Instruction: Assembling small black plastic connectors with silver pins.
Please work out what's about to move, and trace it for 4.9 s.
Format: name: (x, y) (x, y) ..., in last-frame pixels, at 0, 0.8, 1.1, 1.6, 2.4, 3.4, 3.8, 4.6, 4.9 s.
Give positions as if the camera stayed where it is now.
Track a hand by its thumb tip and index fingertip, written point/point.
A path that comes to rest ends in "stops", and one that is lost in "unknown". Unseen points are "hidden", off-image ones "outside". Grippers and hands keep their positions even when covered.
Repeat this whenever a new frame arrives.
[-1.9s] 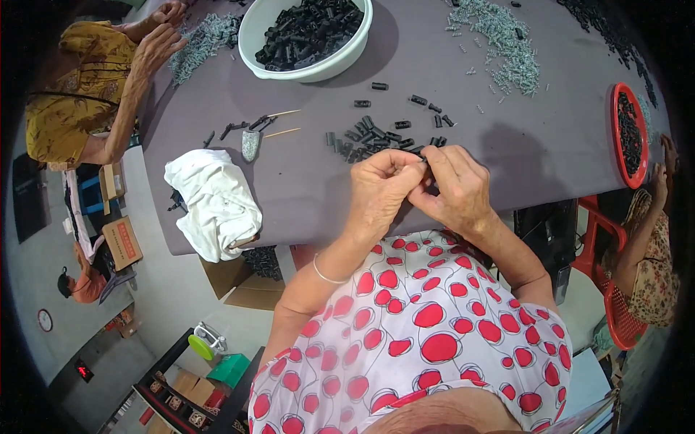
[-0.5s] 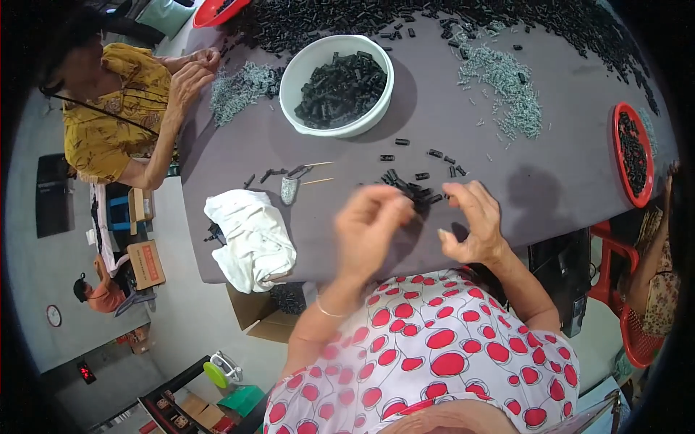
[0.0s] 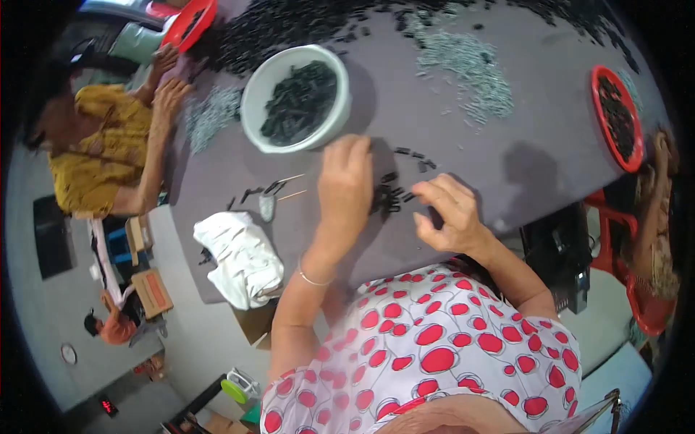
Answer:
black plastic connector sleeve: hidden (390, 188) (392, 198) (400, 201) (416, 228) (405, 219) (407, 212) (414, 213) (414, 214)
small black plastic plunger: (430, 164) (430, 164) (430, 164) (430, 164) (430, 164) (422, 183) (418, 191) (418, 209) (417, 210)
small silver spring pin: hidden (455, 142) (447, 146) (408, 200) hidden hidden hidden hidden hidden
left hand: (366, 157)/(367, 144) (378, 185)/(386, 174) (377, 198)/(384, 186) (382, 204)/(386, 195) (402, 228)/(410, 219) (395, 222)/(403, 216) (397, 216)/(407, 209) (407, 219)/(411, 212) (408, 219)/(413, 213)
right hand: (421, 215)/(419, 191) (459, 147)/(462, 144) (453, 151)/(454, 144) (422, 200)/(418, 196) (425, 230)/(424, 223) (438, 163)/(432, 156) (425, 196)/(422, 188) (427, 211)/(427, 203) (427, 211)/(427, 204)

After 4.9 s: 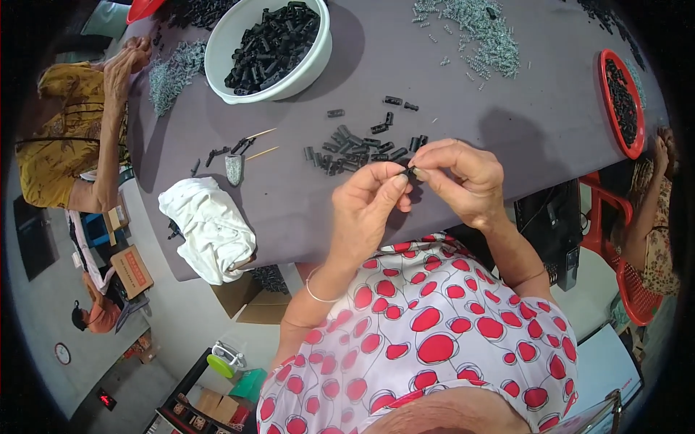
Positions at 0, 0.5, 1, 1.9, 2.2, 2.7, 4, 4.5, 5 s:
left hand: (400, 179)/(405, 172) (396, 170)/(406, 164) (398, 170)/(411, 159) (407, 167)/(411, 168) (408, 168)/(413, 170) (389, 176)/(392, 179) (265, 74)/(252, 62) (375, 139)/(373, 127) (372, 136)/(369, 127)
right hand: (423, 170)/(424, 162) (415, 184)/(419, 159) (413, 179)/(419, 155) (410, 181)/(414, 153) (414, 181)/(418, 157) (417, 174)/(424, 155) (427, 125)/(427, 116) (435, 118)/(436, 110) (467, 85)/(471, 82)

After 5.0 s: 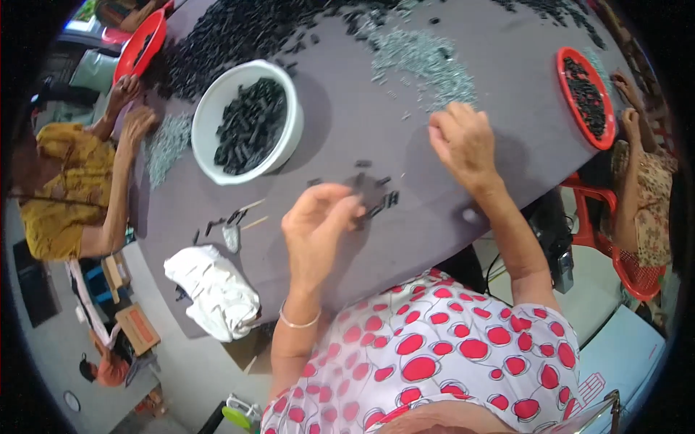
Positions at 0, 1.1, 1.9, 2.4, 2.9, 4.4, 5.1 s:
black plastic connector sleeve: hidden (364, 207) (388, 217) (389, 221) (397, 245) (378, 219) (388, 219)
small black plastic plunger: (383, 181) (383, 181) (383, 181) (383, 181) (383, 181) (394, 187) (391, 217)
small silver spring pin: hidden (399, 179) (397, 214) hidden hidden hidden hidden
left hand: (348, 199)/(345, 191) (356, 214)/(357, 199) (373, 219)/(376, 210) (370, 222)/(378, 217) (381, 244)/(391, 235) (369, 224)/(378, 218) (379, 228)/(385, 216)
right hand: (431, 130)/(434, 127) (412, 184)/(411, 179) (409, 221)/(406, 212) (410, 221)/(403, 211) (408, 245)/(402, 236) (400, 182)/(396, 174) (401, 218)/(399, 207)

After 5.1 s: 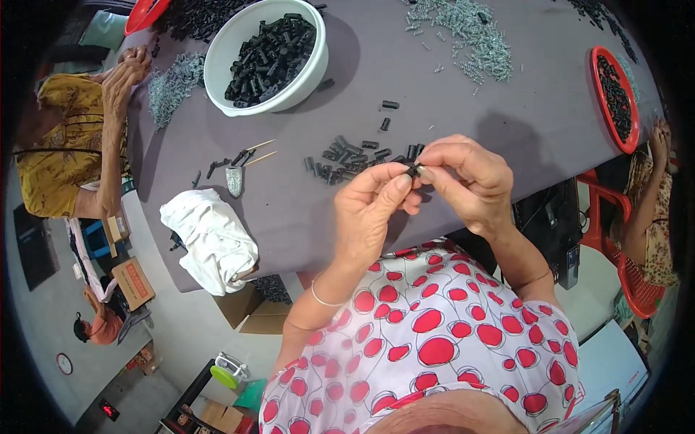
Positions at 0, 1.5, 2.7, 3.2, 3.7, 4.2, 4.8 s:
black plastic connector sleeve: (412, 171) (413, 169) (417, 170) (418, 177) (431, 199) hidden hidden
black plastic connector sleeve: (326, 85) (326, 85) (326, 85) (326, 85) (326, 85) (326, 85) (358, 103)
left hand: (400, 180)/(407, 169) (399, 173)/(412, 166) (407, 170)/(413, 170) (392, 176)/(408, 178) (416, 194)/(419, 190) (401, 187)/(403, 181) (269, 90)/(251, 80)
right hand: (425, 173)/(426, 159) (416, 183)/(420, 157) (414, 185)/(420, 157) (422, 184)/(425, 162) (419, 195)/(426, 178) (419, 189)/(419, 161) (348, 89)/(351, 83)

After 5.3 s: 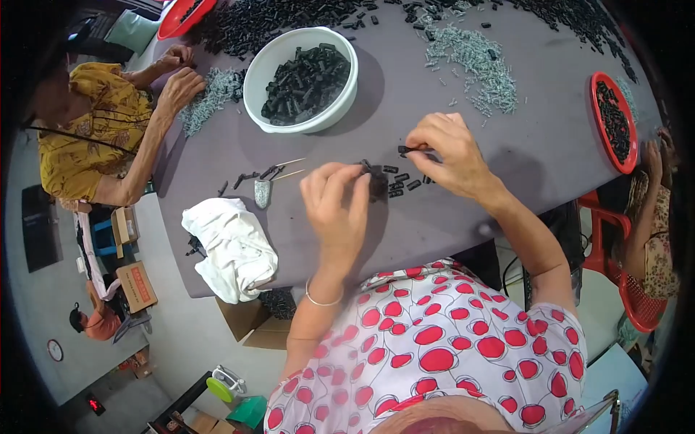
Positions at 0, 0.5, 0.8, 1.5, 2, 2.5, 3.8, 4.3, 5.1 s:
black plastic connector sleeve: (405, 149) (413, 197) (419, 205) (425, 205) (430, 208) (423, 212) (414, 205) (422, 199) (426, 213)
small silver spring pin: hidden hidden hidden hidden hidden hidden (446, 111) (446, 141) (437, 156)
left hand: (358, 179)/(352, 171) (408, 202)/(407, 190) (405, 206)/(408, 198) (392, 199)/(415, 198) (422, 234)/(420, 205) (412, 220)/(415, 209) (408, 211)/(409, 204) (410, 211)/(414, 200) (426, 164)/(427, 153)
right hand: (414, 157)/(413, 150) (423, 203)/(426, 195) (426, 208)/(426, 199) (433, 209)/(432, 196) (436, 211)/(433, 200) (430, 214)/(427, 206) (455, 118)/(454, 111) (457, 150)/(457, 140) (449, 159)/(449, 153)

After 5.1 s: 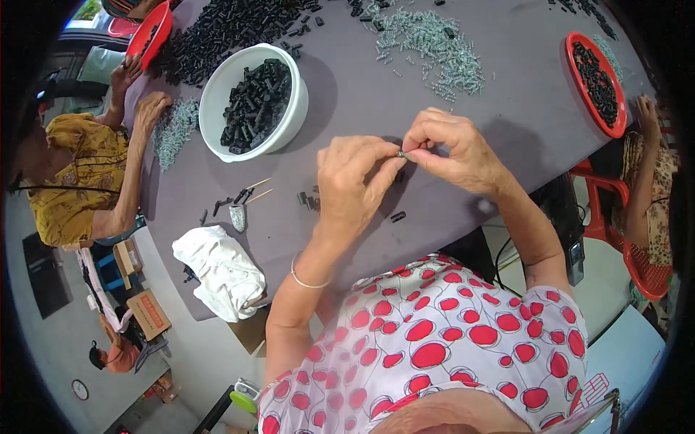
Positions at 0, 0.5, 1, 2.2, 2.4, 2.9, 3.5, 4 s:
black plastic connector sleeve: (397, 217) (397, 217) (397, 217) (396, 226) (402, 250) (382, 234) (385, 224) (370, 206)
small black plastic plunger: (366, 156) (366, 156) (366, 156) (366, 156) (366, 156) (366, 156) (376, 168) (384, 179)
small silver spring pin: (401, 154) (398, 146) (419, 156) hidden hidden hidden hidden hidden
left hand: (391, 163)/(390, 153) (391, 154)/(387, 149) (379, 227)/(374, 216) (391, 234)/(379, 213) (396, 252)/(395, 232) (379, 238)/(383, 230) (379, 230)/(383, 221) (362, 214)/(368, 204)
right hand: (414, 155)/(412, 149) (404, 145)/(402, 145) (428, 159)/(427, 155) (412, 226)/(400, 211) (411, 251)/(401, 241) (407, 185)/(403, 176) (377, 165)/(368, 157) (390, 173)/(385, 167)

